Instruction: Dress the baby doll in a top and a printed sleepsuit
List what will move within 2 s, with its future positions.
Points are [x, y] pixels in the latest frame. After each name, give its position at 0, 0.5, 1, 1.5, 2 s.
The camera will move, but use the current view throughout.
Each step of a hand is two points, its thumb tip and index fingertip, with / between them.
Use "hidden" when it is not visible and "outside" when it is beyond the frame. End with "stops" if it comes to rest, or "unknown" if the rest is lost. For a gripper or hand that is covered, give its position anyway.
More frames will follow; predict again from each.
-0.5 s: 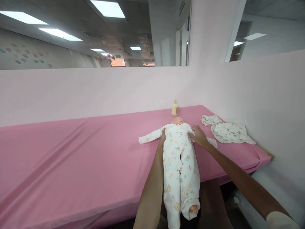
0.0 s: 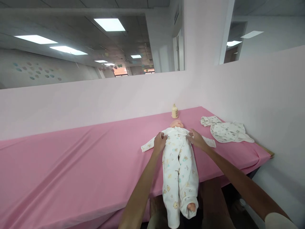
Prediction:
left hand: [166, 136]/[166, 136] [159, 140]/[160, 142] [162, 150]/[163, 147] [161, 150]/[162, 147] [159, 145]/[159, 143]
right hand: [188, 136]/[187, 133] [190, 138]/[190, 141] [194, 151]/[194, 151] [194, 158]/[194, 162] [194, 159]/[193, 162]

